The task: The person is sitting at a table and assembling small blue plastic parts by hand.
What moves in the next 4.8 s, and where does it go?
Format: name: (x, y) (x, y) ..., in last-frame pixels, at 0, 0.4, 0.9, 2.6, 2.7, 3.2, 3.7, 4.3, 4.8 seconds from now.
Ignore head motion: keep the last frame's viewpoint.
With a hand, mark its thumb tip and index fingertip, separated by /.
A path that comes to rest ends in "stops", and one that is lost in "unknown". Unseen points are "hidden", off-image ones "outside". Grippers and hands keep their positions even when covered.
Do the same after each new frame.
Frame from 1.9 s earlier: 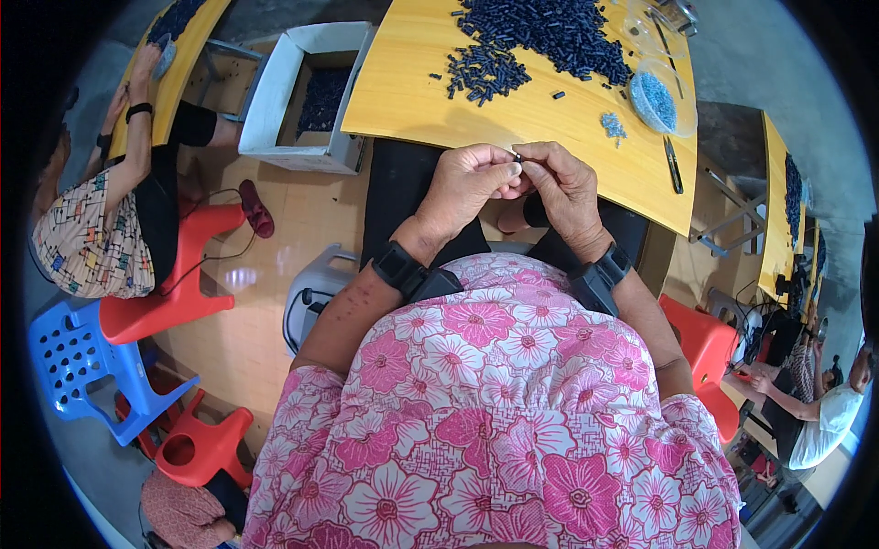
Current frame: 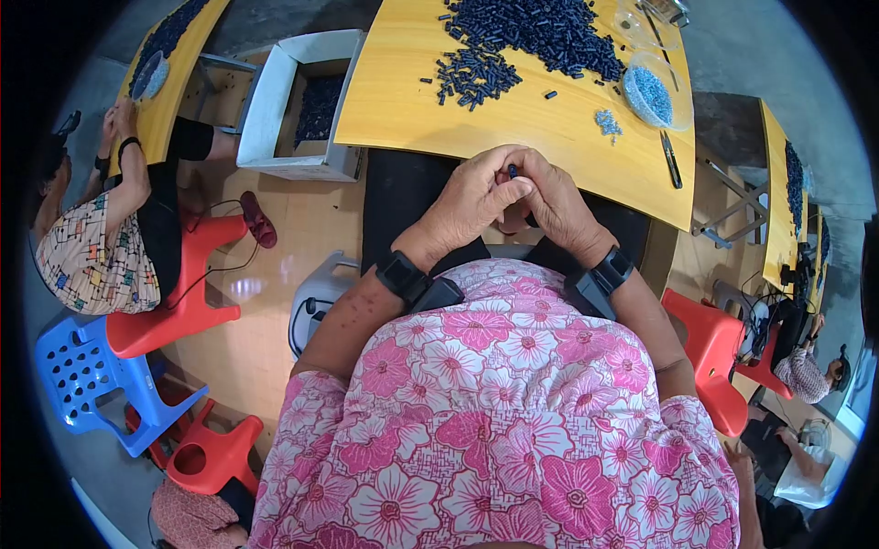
dark blue plastic tube: (512, 170) (510, 169) (512, 167) (598, 169) (613, 172) hidden hidden hidden hidden
left hand: (532, 183)/(524, 150) (527, 177)/(523, 162) (525, 176)/(523, 160) (515, 181)/(523, 146) (509, 181)/(519, 152) (495, 174)/(505, 157) (504, 174)/(514, 158) (491, 161)/(503, 142) (492, 162)/(503, 143)
right hand: (512, 181)/(506, 168) (510, 179)/(505, 168) (513, 175)/(508, 163) (621, 169)/(584, 171) (631, 173)/(595, 173) (687, 249)/(686, 244) (696, 210)/(691, 205) (553, 106)/(555, 98) (549, 104)/(550, 97)

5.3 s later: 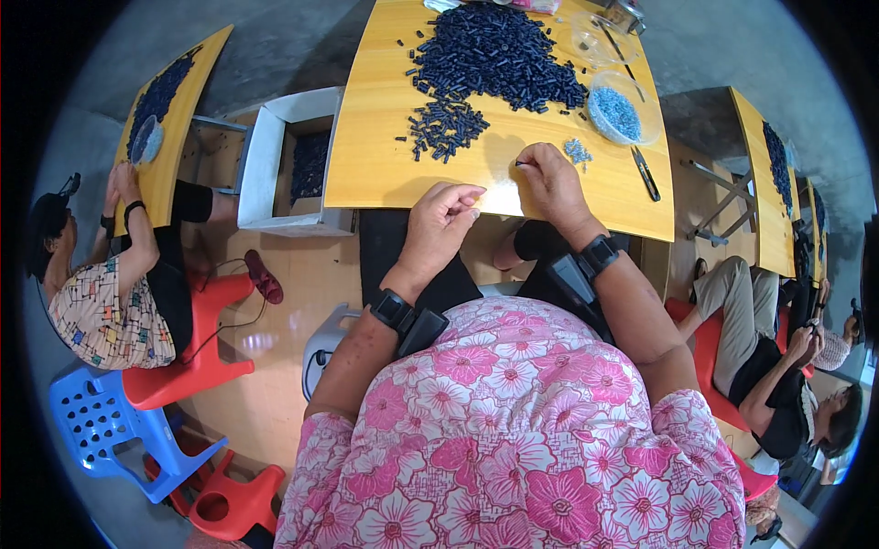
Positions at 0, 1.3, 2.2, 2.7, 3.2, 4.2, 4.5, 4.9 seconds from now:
dark blue plastic tube: (519, 165) (492, 201) (487, 196) (485, 197) (484, 197) (484, 202) stops
right hand: (525, 169)/(523, 161) (501, 204)/(501, 200) (560, 189)/(563, 181) (588, 176)/(595, 178) (595, 177)/(595, 181) (598, 182)/(599, 174) (592, 172)/(594, 167) (591, 174)/(593, 173)

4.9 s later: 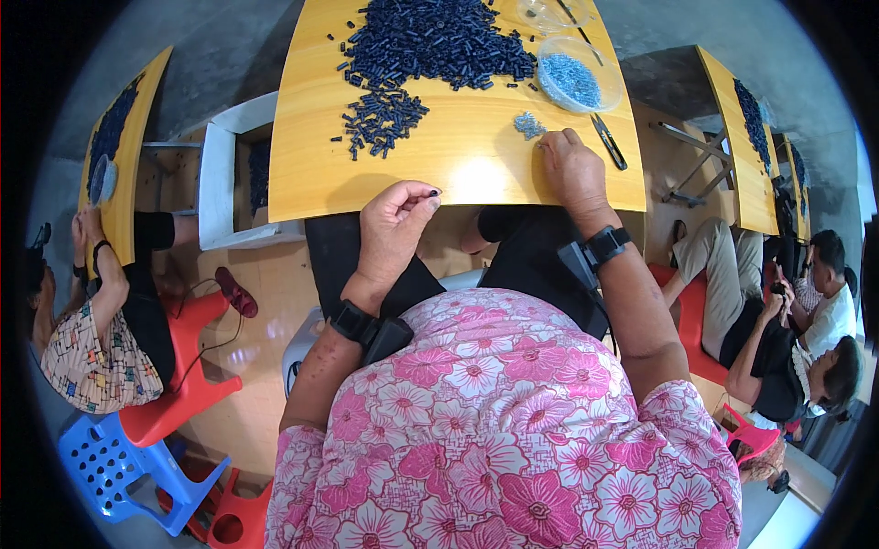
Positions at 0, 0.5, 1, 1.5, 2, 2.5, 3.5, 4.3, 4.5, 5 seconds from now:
dark blue plastic tube: (434, 194) (460, 210) (460, 214) (463, 217) (461, 217) (459, 217) (460, 216) (417, 203) (434, 207) (441, 207)
tiny light blue plastic insert: hidden (500, 173) (465, 210) (464, 212) (462, 215) (461, 217) hidden hidden hidden hidden
left hand: (434, 200)/(435, 194) (458, 221)/(460, 213) (458, 227)/(461, 221) (461, 225)/(462, 225) (460, 228)/(463, 229) (458, 229)/(460, 228) (456, 229)/(454, 224) (417, 207)/(422, 203) (435, 214)/(438, 212) (441, 214)/(442, 212)
right hand: (548, 147)/(549, 146) (512, 174)/(510, 167) (472, 214)/(468, 201) (477, 225)/(472, 209) (473, 233)/(470, 217) (468, 213)/(463, 213) (461, 209)/(458, 205) (529, 160)/(523, 176) (548, 162)/(546, 162) (554, 139)/(556, 135)

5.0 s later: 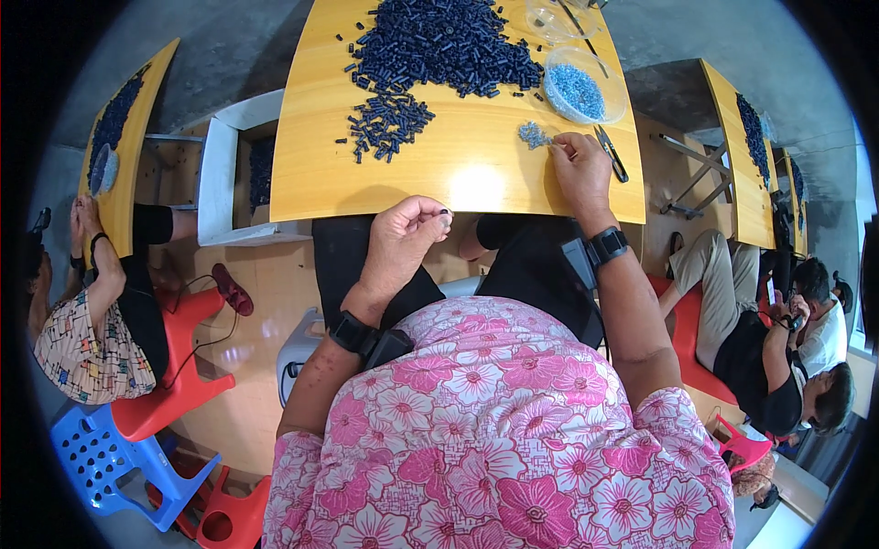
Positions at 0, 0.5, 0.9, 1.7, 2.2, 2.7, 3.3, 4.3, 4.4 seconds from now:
dark blue plastic tube: (444, 211) (446, 214) (447, 215) (462, 213) (460, 216) (460, 215) (457, 206) (449, 185) (449, 184)
tiny light blue plastic insert: hidden hidden (553, 148) (516, 170) (473, 202) (469, 212) (464, 207) (467, 177) (466, 177)
left hand: (444, 219)/(445, 217) (445, 222)/(449, 219) (446, 223)/(450, 221) (459, 220)/(463, 216) (458, 229)/(459, 222) (458, 227)/(462, 219) (451, 214)/(460, 207) (448, 194)/(453, 181) (449, 193)/(454, 181)
right hand: (558, 148)/(560, 144) (561, 152)/(559, 149) (564, 154)/(563, 151) (524, 174)/(518, 175) (487, 204)/(482, 194) (480, 212)/(475, 202) (474, 213)/(468, 196) (478, 185)/(471, 173) (474, 184)/(467, 176)

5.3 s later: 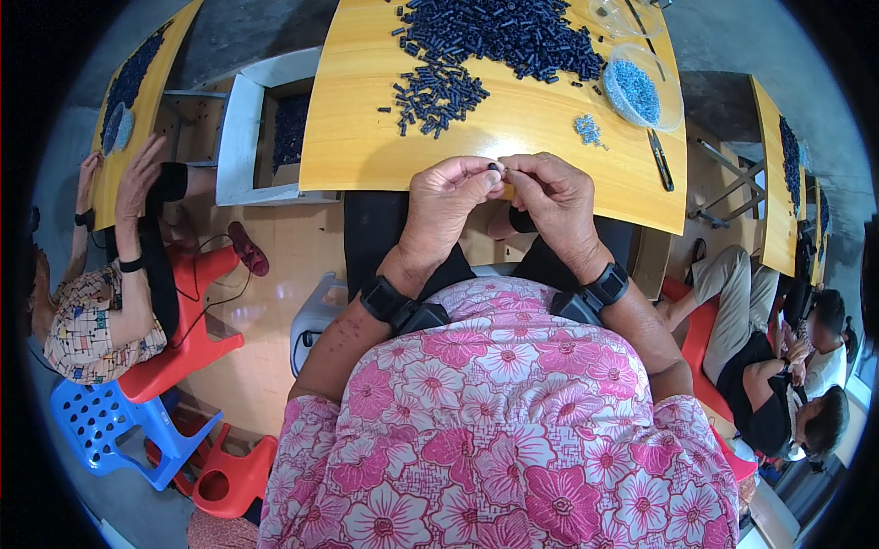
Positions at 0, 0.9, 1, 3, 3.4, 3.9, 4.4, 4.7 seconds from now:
right hand: (511, 179)/(506, 166) (508, 179)/(503, 166) (508, 177)/(502, 164) (518, 162)/(511, 172) (513, 162)/(511, 169) (512, 172)/(516, 167) (511, 161)/(508, 166) (510, 159)/(506, 162)

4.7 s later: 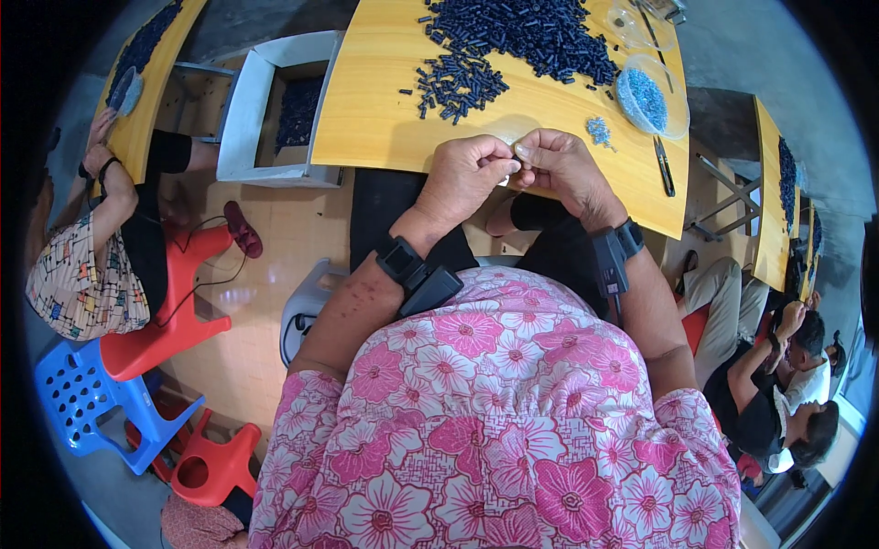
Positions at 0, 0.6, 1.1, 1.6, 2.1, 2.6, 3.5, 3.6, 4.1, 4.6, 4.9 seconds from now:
dark blue plastic tube: (516, 158) (517, 153) (514, 154) (475, 158) (468, 161) (470, 156) (497, 146) (494, 140) stops
dark blue plastic cap: hidden hidden hidden hidden (466, 127) (480, 134) (506, 147) (510, 150) (503, 146) (500, 138) (502, 138)
left hand: (511, 165)/(510, 163) (513, 160)/(515, 157) (509, 160)/(510, 164) (475, 168)/(473, 162) (467, 171)/(463, 167) (468, 167)/(467, 163) (496, 154)/(491, 148) stops
right hand: (524, 151)/(519, 154) (528, 144)/(521, 151) (520, 145)/(517, 147) (485, 132)/(475, 121) (478, 128)/(473, 127) (490, 156)/(491, 150) (511, 139)/(509, 137) (513, 140)/(511, 136) (507, 137)/(504, 137) stops

